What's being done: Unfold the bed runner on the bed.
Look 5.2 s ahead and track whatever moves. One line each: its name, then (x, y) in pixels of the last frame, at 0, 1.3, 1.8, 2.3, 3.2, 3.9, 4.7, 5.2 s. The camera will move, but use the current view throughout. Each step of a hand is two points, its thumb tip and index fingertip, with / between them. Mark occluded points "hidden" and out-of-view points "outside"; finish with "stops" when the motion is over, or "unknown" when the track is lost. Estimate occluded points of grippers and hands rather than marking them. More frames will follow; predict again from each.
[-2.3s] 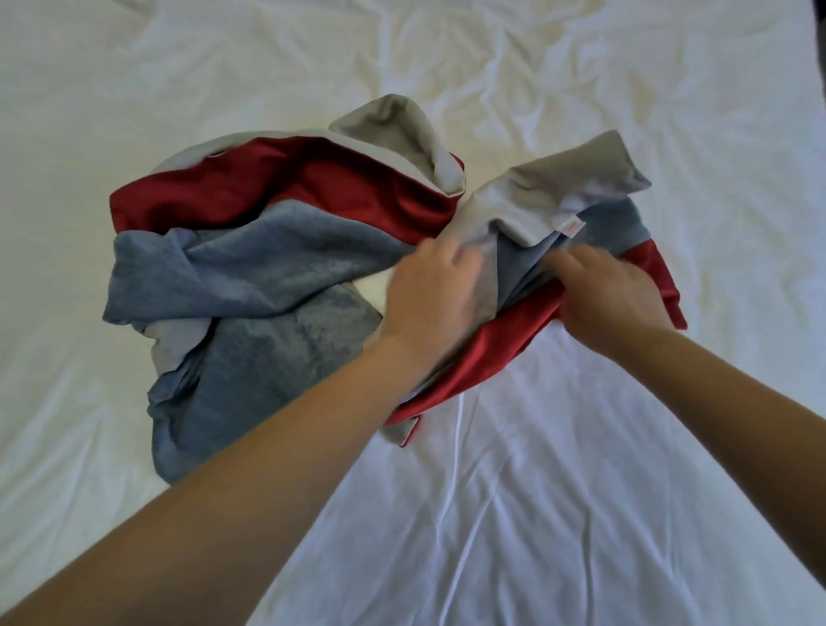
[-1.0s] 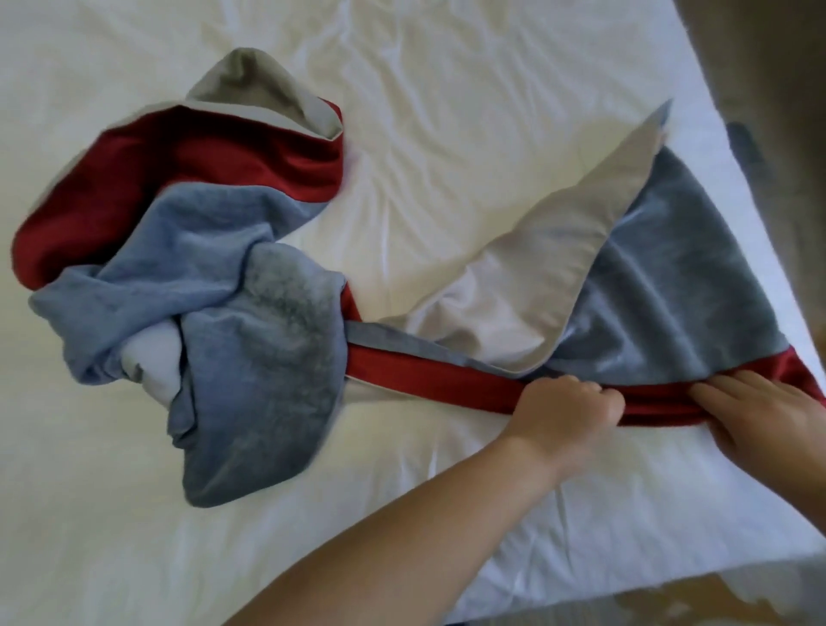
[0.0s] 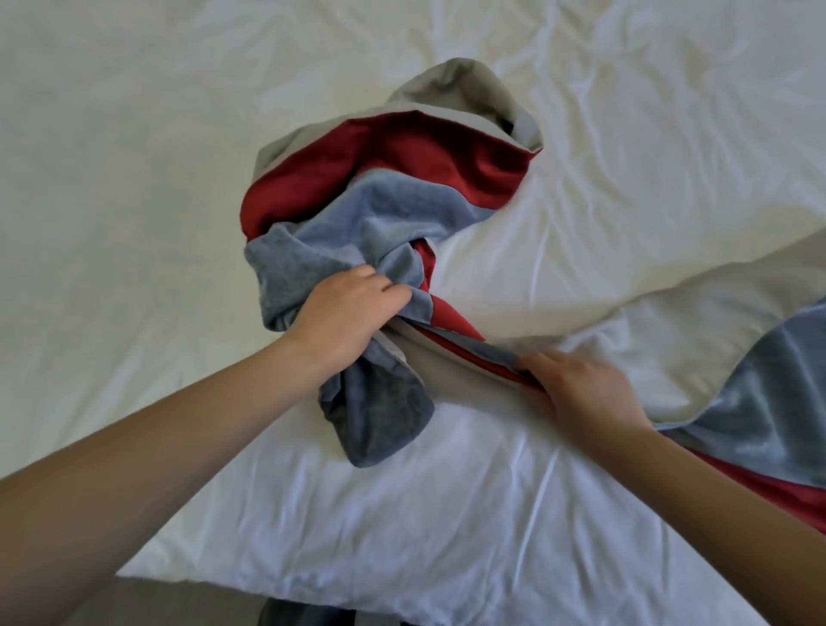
blue-gray and red bed runner: (419, 310) (346, 285) (188, 321) (179, 298) (267, 294) (29, 295) outside (46, 277)
left hand: (391, 322)/(397, 300) (225, 242)/(228, 235) (63, 343)/(64, 326) (34, 233)/(30, 235) (218, 196)/(220, 183) outside outside outside
right hand: (528, 381)/(512, 358) (331, 167)/(322, 160) (97, 241)/(86, 237) (149, 171)/(111, 161) (284, 209)/(252, 177) outside outside (122, 202)/(117, 181)

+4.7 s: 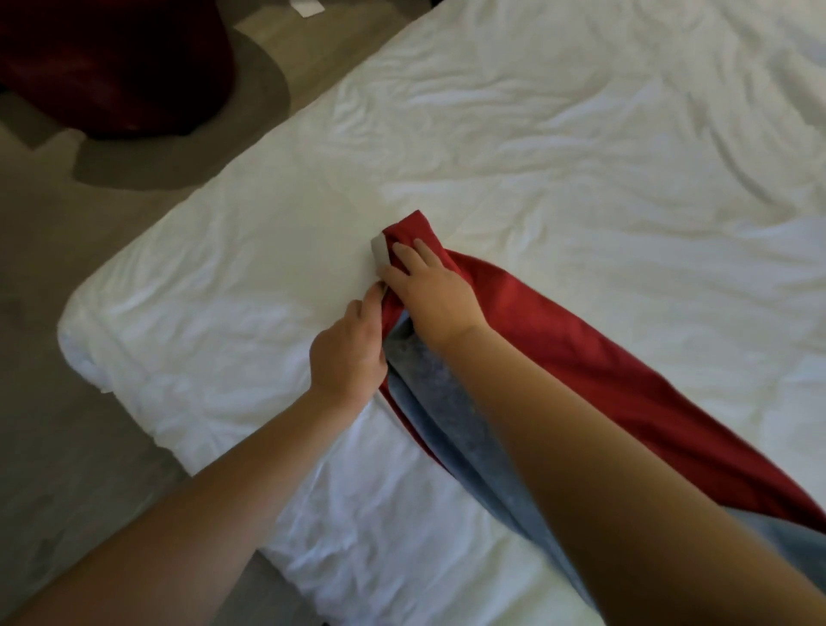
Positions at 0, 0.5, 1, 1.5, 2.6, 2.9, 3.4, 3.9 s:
blue-gray and red bed runner: (568, 374) (600, 455) (659, 517) (692, 534) (714, 543) (716, 526) (647, 475) (687, 449)
left hand: (385, 329)/(376, 282) (539, 351)/(566, 337) (704, 437)/(728, 429) (753, 423)/(759, 421) (793, 474)/(801, 488) (781, 432)/(783, 443) (729, 285)/(714, 283) (809, 538)/(793, 526)
right hand: (408, 295)/(380, 259) (702, 426)/(682, 385) outside/(814, 514) outside outside outside outside/(823, 354) outside

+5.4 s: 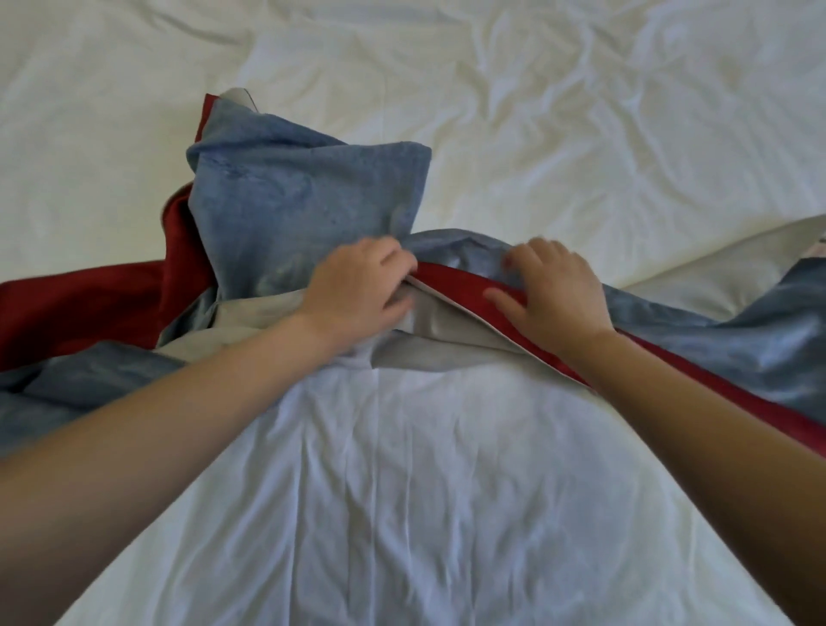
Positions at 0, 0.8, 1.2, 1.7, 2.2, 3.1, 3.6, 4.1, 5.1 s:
blue-gray and red bed runner: (277, 310) (283, 392) (269, 436) (432, 488) (487, 432) (704, 500) (733, 498) (690, 437) (763, 404)
left hand: (408, 297)/(408, 266) (394, 456)/(391, 461) (415, 612)/(398, 576) (504, 431)/(496, 418) (603, 464)/(613, 431) (767, 451)/(776, 416) (758, 437)/(743, 425) (665, 277)/(646, 275) outside
right hand: (487, 291)/(505, 267) (578, 510)/(555, 492) (587, 585)/(568, 571) (752, 517)/(738, 482) outside/(825, 548) outside outside (810, 306)/(781, 284) outside

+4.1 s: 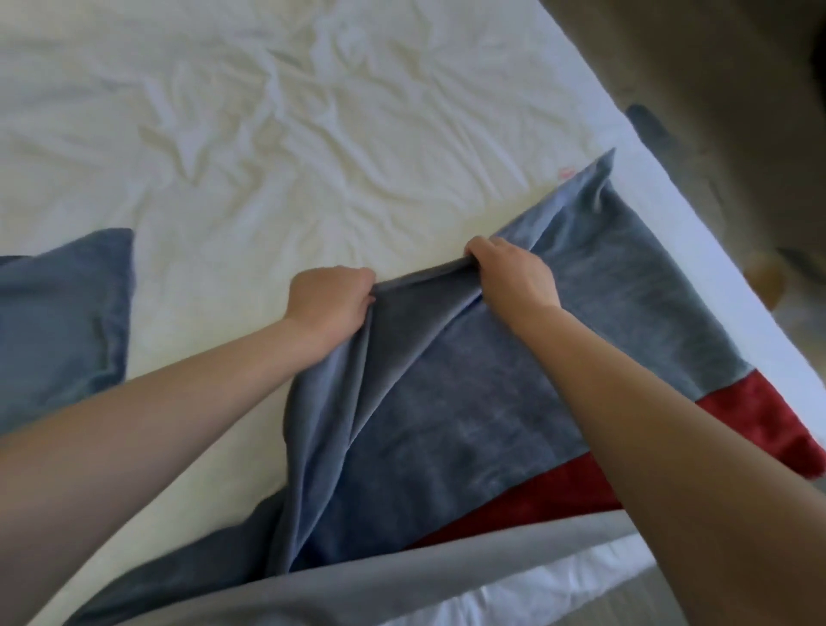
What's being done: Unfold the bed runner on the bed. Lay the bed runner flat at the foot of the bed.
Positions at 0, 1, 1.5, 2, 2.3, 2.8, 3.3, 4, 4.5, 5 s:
blue-gray and red bed runner: (439, 432) (504, 370) (544, 345) (595, 300) (600, 301) (594, 297) (548, 360) (514, 447) (460, 465) (336, 500)
left hand: (371, 288)/(359, 290) (579, 239)/(607, 232) (614, 193)/(611, 195) (706, 157)/(706, 161) (722, 196)/(723, 188) (653, 402)/(651, 387) (731, 515)/(709, 491) (526, 600)/(529, 604) outside/(398, 624) outside
right hand: (501, 269)/(478, 256) (680, 306)/(685, 278) (718, 325)/(714, 326) (799, 299)/(797, 300) (803, 304)/(804, 291) (762, 393)/(744, 388) (804, 462)/(775, 434) (691, 616)/(685, 600) (522, 603)/(517, 568) outside/(498, 625)

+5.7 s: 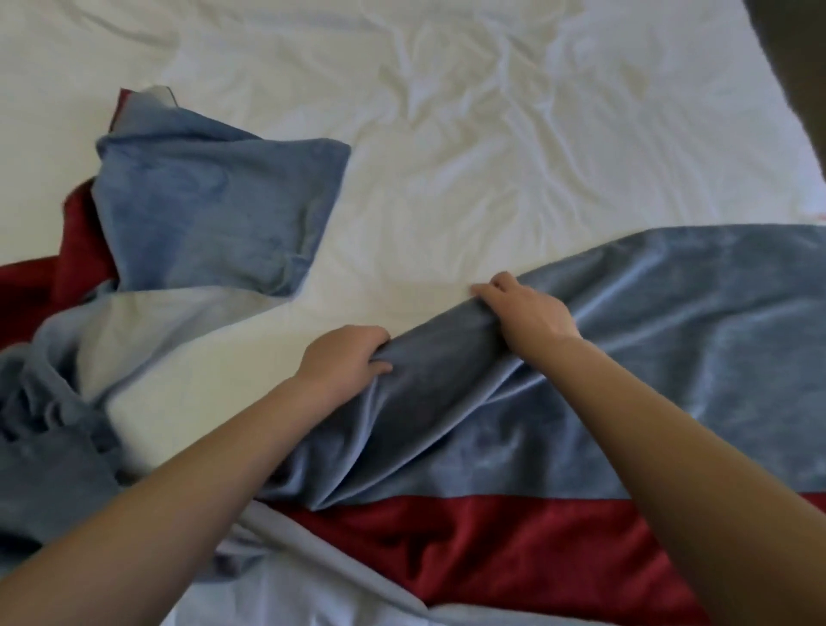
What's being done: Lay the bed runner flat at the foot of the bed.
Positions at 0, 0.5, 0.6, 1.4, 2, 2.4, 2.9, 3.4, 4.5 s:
blue-gray and red bed runner: (400, 432) (368, 343) (372, 341) (589, 343) (694, 338) (716, 322) (749, 339) (740, 345) (787, 358)
left hand: (390, 360)/(380, 352) (347, 223)/(348, 218) (348, 237)/(359, 231) (634, 196)/(627, 203) (759, 206)/(748, 210) (774, 198)/(759, 198) (817, 209)/(806, 213) outside outside
right hand: (508, 316)/(478, 292) (486, 232)/(468, 217) (488, 243)/(461, 217) (801, 228)/(779, 219) outside/(810, 212) outside outside outside outside

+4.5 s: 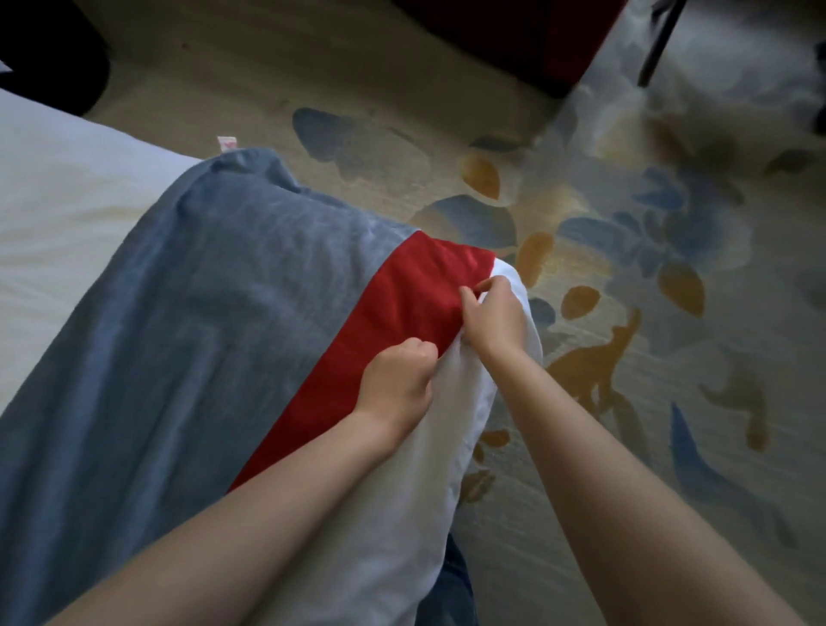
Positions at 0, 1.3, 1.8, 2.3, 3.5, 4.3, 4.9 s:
blue-gray and red bed runner: (219, 368) (179, 400) (175, 466) (145, 488) (74, 580) outside outside
left hand: (421, 364)/(422, 371) (325, 317)/(338, 309) (83, 336)/(76, 367) (49, 374)/(37, 381) outside outside outside
right hand: (466, 291)/(476, 290) (395, 248)/(387, 237) (131, 277)/(129, 274) (101, 301)/(119, 304) outside outside outside

